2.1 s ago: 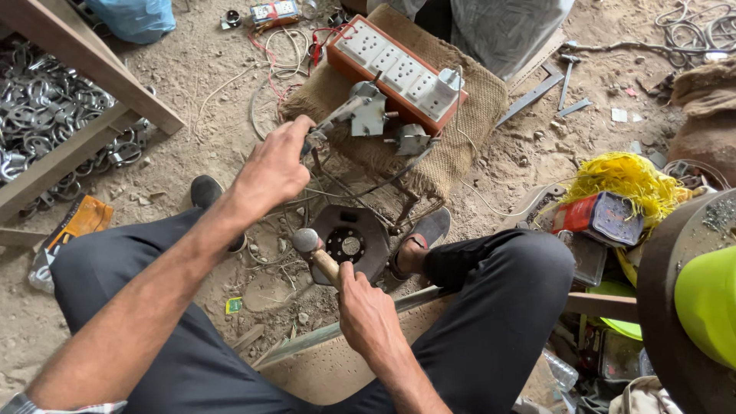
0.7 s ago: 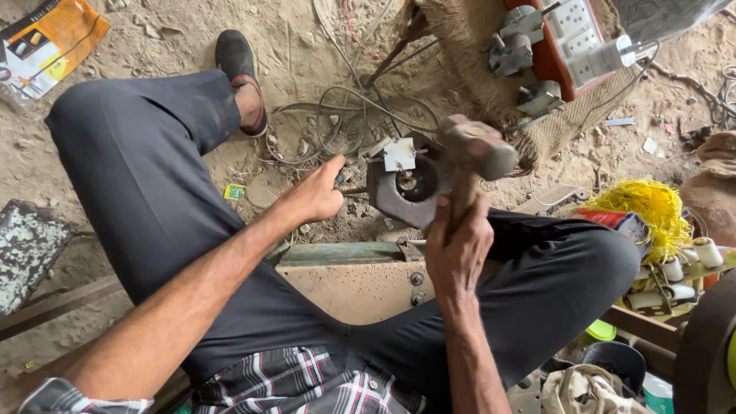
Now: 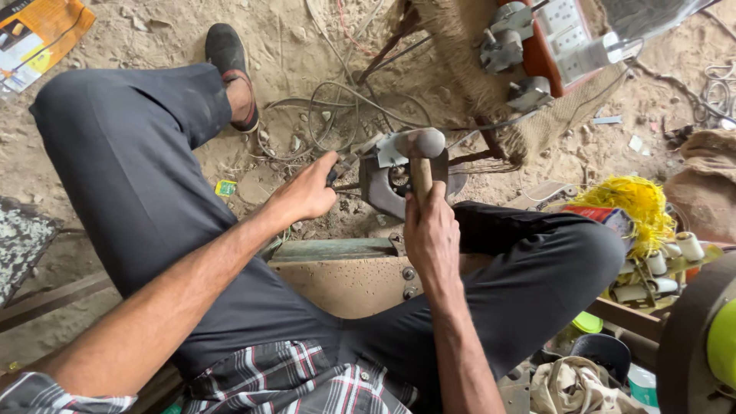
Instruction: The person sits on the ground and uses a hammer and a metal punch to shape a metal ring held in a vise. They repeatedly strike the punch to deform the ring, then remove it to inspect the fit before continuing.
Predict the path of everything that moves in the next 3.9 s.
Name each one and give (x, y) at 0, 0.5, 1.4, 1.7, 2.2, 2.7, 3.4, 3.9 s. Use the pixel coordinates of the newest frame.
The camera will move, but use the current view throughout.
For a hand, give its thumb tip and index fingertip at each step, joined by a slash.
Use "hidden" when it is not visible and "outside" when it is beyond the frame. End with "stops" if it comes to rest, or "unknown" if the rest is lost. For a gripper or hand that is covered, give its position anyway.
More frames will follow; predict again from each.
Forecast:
wooden-handled hammer: (422, 170) (428, 160) (438, 162) (409, 165) (403, 171) (403, 170) (420, 172) (420, 160)
metal ring with square plate: (391, 151) (393, 156) (392, 149) (387, 144) (383, 148) (377, 142) stops
left hand: (324, 194)/(332, 157) (325, 194)/(335, 169) (326, 188)/(332, 163) (326, 186)/(334, 157) (328, 190)/(335, 165) (326, 190)/(335, 168) (321, 182)/(327, 152) (319, 181)/(326, 145)
right hand: (417, 190)/(430, 195) (415, 186)/(429, 187) (423, 189)/(437, 186) (402, 193)/(419, 197) (401, 197)/(415, 200) (401, 195)/(417, 193) (412, 196)/(429, 199) (412, 184)/(428, 187)

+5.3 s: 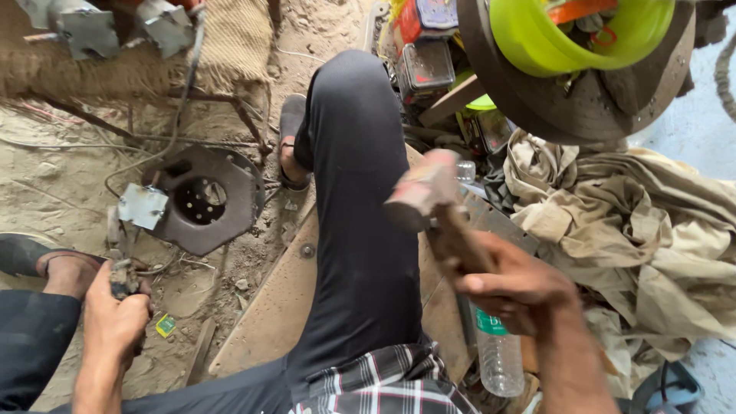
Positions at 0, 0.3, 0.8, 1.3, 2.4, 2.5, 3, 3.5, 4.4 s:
wooden-handled hammer: (449, 230) (438, 223) (421, 227) hidden hidden hidden hidden hidden hidden
dark metal-handled hammer: hidden (471, 234) (471, 234) (437, 258) outside outside outside outside (13, 259)
locking pliers: (120, 267) (124, 265) (120, 265) (155, 263) (142, 258) (138, 258) (138, 258) (142, 257) (133, 248)
metal ring with square plate: (143, 206) (150, 203) (143, 204) (173, 209) (154, 204) (150, 204) (153, 206) (155, 205) (134, 193)
left hand: (140, 292)/(140, 276) (143, 291)/(144, 274) (140, 292)/(140, 277) (164, 293)/(143, 266) (142, 288)/(122, 255) (141, 291)/(120, 255) (146, 291)/(128, 258) (150, 285)/(137, 257) (140, 281)/(131, 250)
right hand: (465, 281)/(443, 258) (422, 246)/(425, 240) (452, 251)/(473, 250) (467, 240)/(472, 242) (162, 212)/(153, 183) (154, 219)/(147, 193) (147, 218)/(144, 198) (157, 205)/(156, 187) (161, 196)/(166, 165)

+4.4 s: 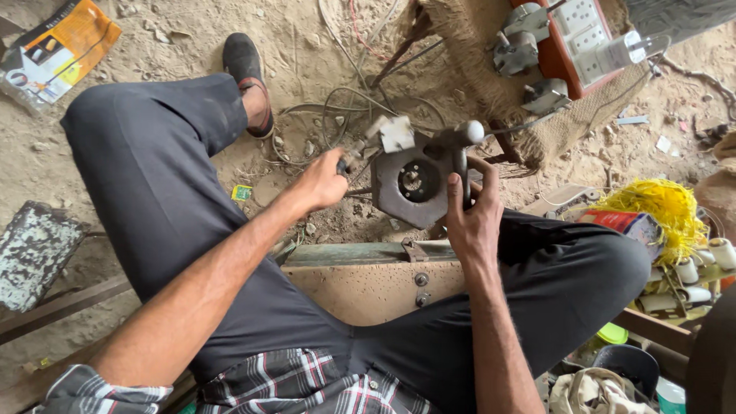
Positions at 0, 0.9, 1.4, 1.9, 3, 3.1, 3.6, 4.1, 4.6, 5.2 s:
dark metal-handled hammer: (459, 162) (477, 165) (469, 165) (452, 172) (451, 183) (452, 189) (472, 194) (470, 166) (450, 170) (413, 187)
locking pliers: (351, 159) (358, 143) (371, 137) (374, 135) (372, 146) (375, 152) (368, 154) (345, 177) (355, 178) (328, 147)
metal ring with square plate: (396, 133) (388, 102) (404, 97) (407, 98) (403, 107) (405, 115) (400, 118) (387, 146) (395, 152) (360, 109)
left hand: (335, 182)/(342, 155) (356, 175)/(362, 166) (364, 170)/(370, 158) (369, 162)/(371, 152) (369, 173)/(369, 167) (369, 174)/(367, 170) (358, 185)/(354, 169) (354, 203)/(345, 186) (362, 195)/(350, 187) (346, 168)/(333, 172)
right hand: (454, 174)/(472, 159) (465, 176)/(475, 167) (458, 178)/(468, 167) (443, 189)/(462, 174) (429, 202)/(453, 201) (432, 206)/(453, 200) (461, 205)/(480, 203) (458, 181)/(469, 185) (445, 190)/(461, 154) (421, 207)/(415, 171)

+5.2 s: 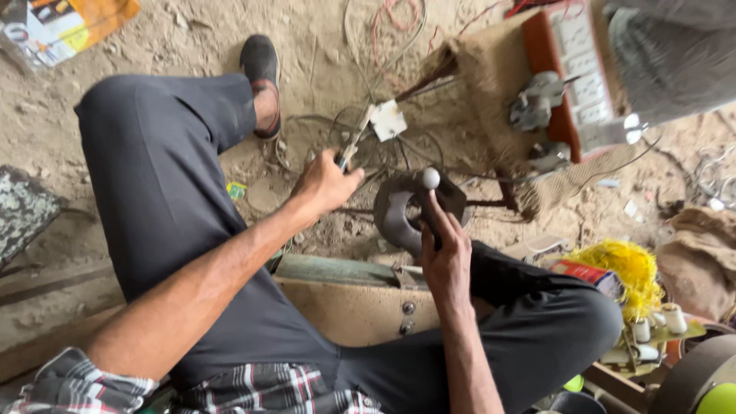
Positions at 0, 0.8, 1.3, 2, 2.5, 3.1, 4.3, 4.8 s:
dark metal-handled hammer: (427, 206) (468, 202) (435, 204) (444, 201) (428, 194) (493, 195) (441, 196) (445, 199)
locking pliers: (348, 151) (365, 173) (362, 186) (364, 186) (367, 181) (368, 183) (357, 185) (357, 198)
metal ring with square plate: (388, 121) (409, 156) (406, 165) (409, 167) (407, 160) (425, 170) (415, 183) (416, 184)
left hand: (362, 174)/(347, 176) (367, 198)/(355, 172) (370, 203)/(356, 173) (358, 208)/(354, 184) (355, 208)/(363, 185) (362, 176)/(368, 170) (316, 183)/(344, 166) (317, 226)/(338, 186)
right hand: (429, 227)/(432, 191) (460, 221)/(481, 196) (436, 227)/(445, 190) (439, 225)/(453, 187) (428, 218)/(436, 180) (476, 214)/(507, 187) (435, 219)/(447, 183) (436, 222)/(452, 184)

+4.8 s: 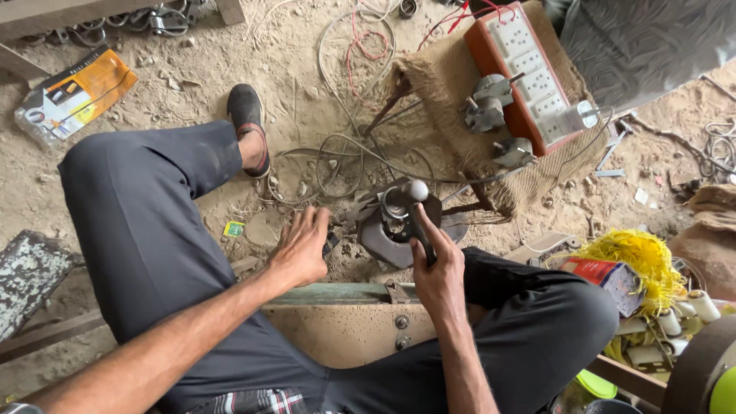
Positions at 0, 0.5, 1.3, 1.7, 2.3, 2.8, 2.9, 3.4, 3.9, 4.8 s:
dark metal-handled hammer: (415, 216) (414, 219) (426, 220) (419, 216) (421, 221) (420, 223) (424, 226) (462, 219) (432, 224) (418, 227)
locking pliers: (340, 227) (340, 232) (342, 242) (352, 241) (321, 230) (355, 215) (349, 218) (343, 225) (350, 230) (361, 219)
metal ring with square plate: (394, 205) (388, 203) (394, 201) (392, 202) (395, 209) (394, 208) (394, 208) (393, 207) (397, 224) (406, 210)
left hand: (306, 260)/(321, 219) (331, 257)/(331, 214) (327, 282)/(315, 229) (337, 286)/(328, 237) (354, 239)/(336, 244) (381, 229)/(369, 229) (375, 237)/(367, 236) (330, 245)/(330, 221) (327, 238)/(340, 223) (342, 220)/(348, 213)
right hand: (412, 239)/(418, 200) (408, 244)/(420, 205) (413, 241)/(424, 201) (416, 245)/(426, 203) (417, 247)/(426, 205) (419, 247)/(427, 207) (421, 247)/(430, 209) (453, 240)/(470, 204) (431, 248)/(438, 219) (419, 249)/(425, 217)

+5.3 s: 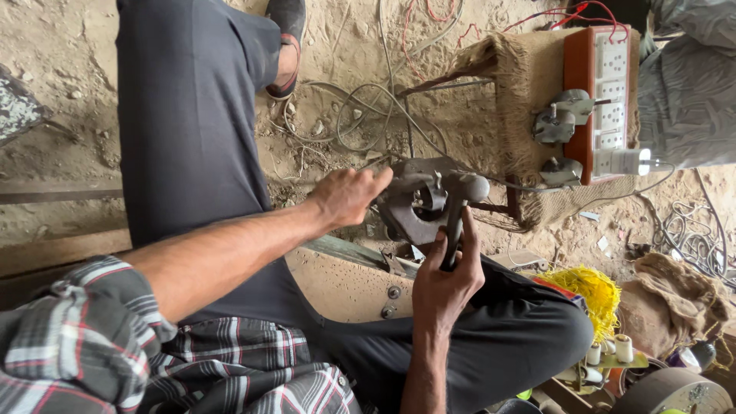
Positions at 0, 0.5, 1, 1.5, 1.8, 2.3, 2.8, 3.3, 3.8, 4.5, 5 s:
dark metal-handled hammer: (457, 213) (458, 213) (460, 212) (464, 214) (431, 206) (468, 214) (424, 176) (445, 174) (492, 191) (512, 220) (462, 202)
metal ring with square plate: (432, 194) (431, 176) (432, 179) (429, 175) (428, 165) (430, 170) (430, 171) (431, 173) (433, 176) (428, 175) (427, 171)
left hand: (360, 187)/(373, 178) (363, 171)/(376, 156) (365, 164)/(372, 162) (360, 171)/(377, 156) (359, 172)/(371, 163) (357, 178)/(368, 164) (363, 178)/(370, 168) (360, 184)/(370, 171) (361, 195)/(372, 174) (358, 204)/(364, 180) (357, 205)/(362, 182)
right hand: (443, 231)/(468, 203) (445, 234)/(470, 206) (444, 238)/(468, 209) (446, 237)/(475, 212) (421, 229)/(444, 197) (448, 234)/(485, 208) (425, 213)/(434, 176) (440, 207)/(455, 168) (471, 220)/(506, 190) (488, 236)/(520, 224) (449, 224)/(472, 194)

